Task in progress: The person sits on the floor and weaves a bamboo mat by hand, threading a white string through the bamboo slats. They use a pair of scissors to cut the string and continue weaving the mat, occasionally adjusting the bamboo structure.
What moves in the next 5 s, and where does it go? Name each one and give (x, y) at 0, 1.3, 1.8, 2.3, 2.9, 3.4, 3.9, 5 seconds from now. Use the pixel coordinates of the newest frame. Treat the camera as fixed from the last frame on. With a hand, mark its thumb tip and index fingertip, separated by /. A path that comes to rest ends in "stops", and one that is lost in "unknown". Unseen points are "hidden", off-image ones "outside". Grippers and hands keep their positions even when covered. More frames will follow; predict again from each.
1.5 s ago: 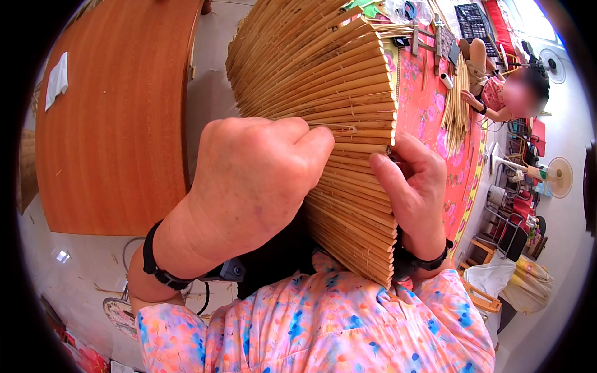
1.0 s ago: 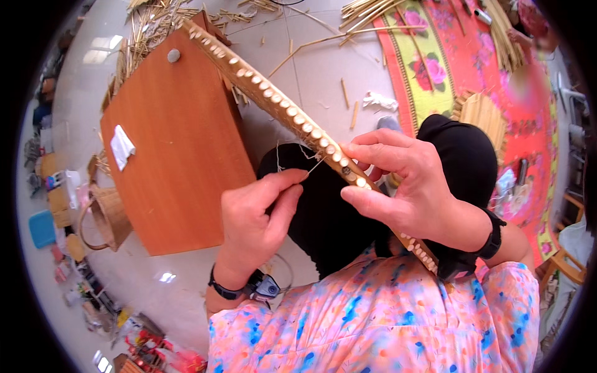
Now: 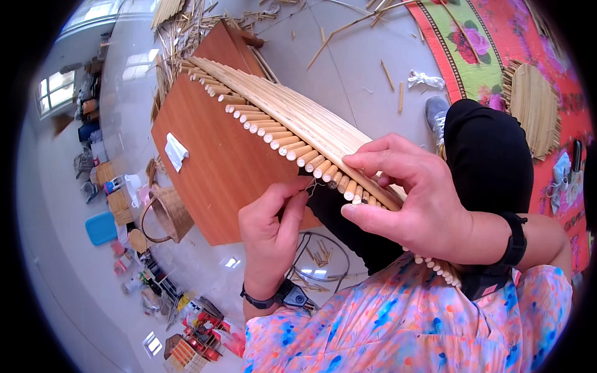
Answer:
bamboo slat mat: (308, 131) (308, 131) (314, 155) (338, 209) (330, 202) (333, 200) (335, 198) (374, 165)
needle with white string: (312, 186) hidden hidden hidden hidden hidden hidden (358, 119)
left hand: (301, 196)/(305, 185) (304, 186)/(307, 176) (301, 170)/(305, 160) (264, 219)/(260, 197) (265, 229)/(259, 207) (267, 233)/(258, 208) (265, 227)/(260, 206) (351, 130)/(345, 131)
right hand: (354, 209)/(352, 164) (350, 218)/(343, 166) (337, 206)/(340, 168) (309, 279)/(301, 230) (322, 292)/(307, 240) (326, 294)/(311, 242) (330, 292)/(313, 240) (388, 159)/(400, 107)

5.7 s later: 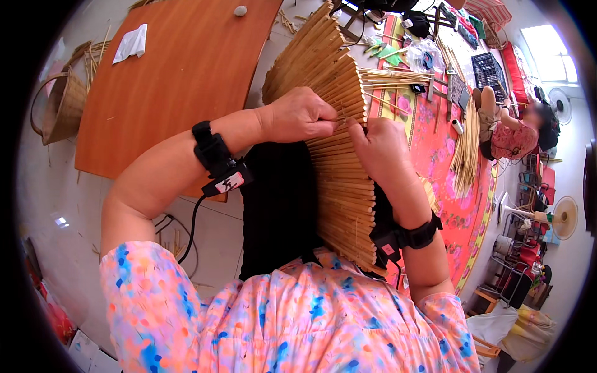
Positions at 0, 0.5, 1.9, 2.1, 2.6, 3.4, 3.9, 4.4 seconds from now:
bamboo slat mat: (331, 145) (338, 136) (345, 139) stops
needle with white string: (341, 119) (297, 136) (347, 121) stops
left hand: (333, 126)/(313, 121) (281, 135)/(275, 135) (327, 128)/(313, 129) stops
right hand: (350, 121)/(364, 137) (374, 120)/(384, 142) stops

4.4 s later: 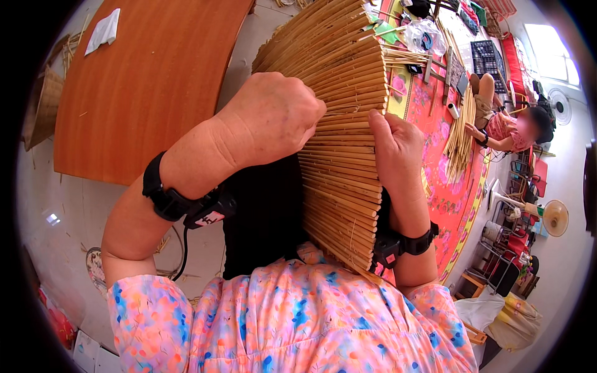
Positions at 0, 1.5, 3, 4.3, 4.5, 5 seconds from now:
needle with white string: (336, 111) (340, 109) (346, 107) (347, 106) (348, 106) (335, 108)
left hand: (309, 117)/(295, 117) (315, 114)/(320, 109) (319, 114)/(322, 109) (318, 113)/(322, 108) (319, 113)/(323, 109) (313, 107)/(316, 104)
right hand: (373, 112)/(378, 138) (374, 112)/(378, 137) (375, 113)/(378, 137) (375, 112)/(378, 135) (375, 113)/(378, 137) (353, 142)/(361, 129)

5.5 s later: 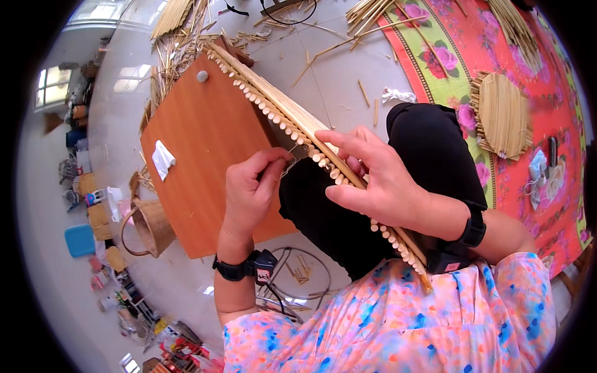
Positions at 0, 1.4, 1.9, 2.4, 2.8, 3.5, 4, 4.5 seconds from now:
bamboo slat mat: (303, 131) (303, 124) (304, 126) (315, 122) (319, 115) (332, 135) (342, 117) (347, 114)
needle with white string: (293, 152) (290, 161) hidden hidden hidden (321, 104) (317, 116) (334, 103)
left hand: (281, 162)/(287, 156) (280, 164)/(282, 159) (276, 165)/(276, 164) (281, 156)/(287, 156) (311, 127)/(315, 124) (317, 122)/(314, 122) (301, 134)/(302, 130) (319, 122)/(318, 118)
right hand: (335, 190)/(325, 141) (340, 195)/(325, 143) (331, 196)/(324, 148) (332, 191)/(329, 145) (333, 132)/(360, 122) (330, 101)/(366, 109) (351, 80)/(388, 97) (352, 80)/(390, 96)

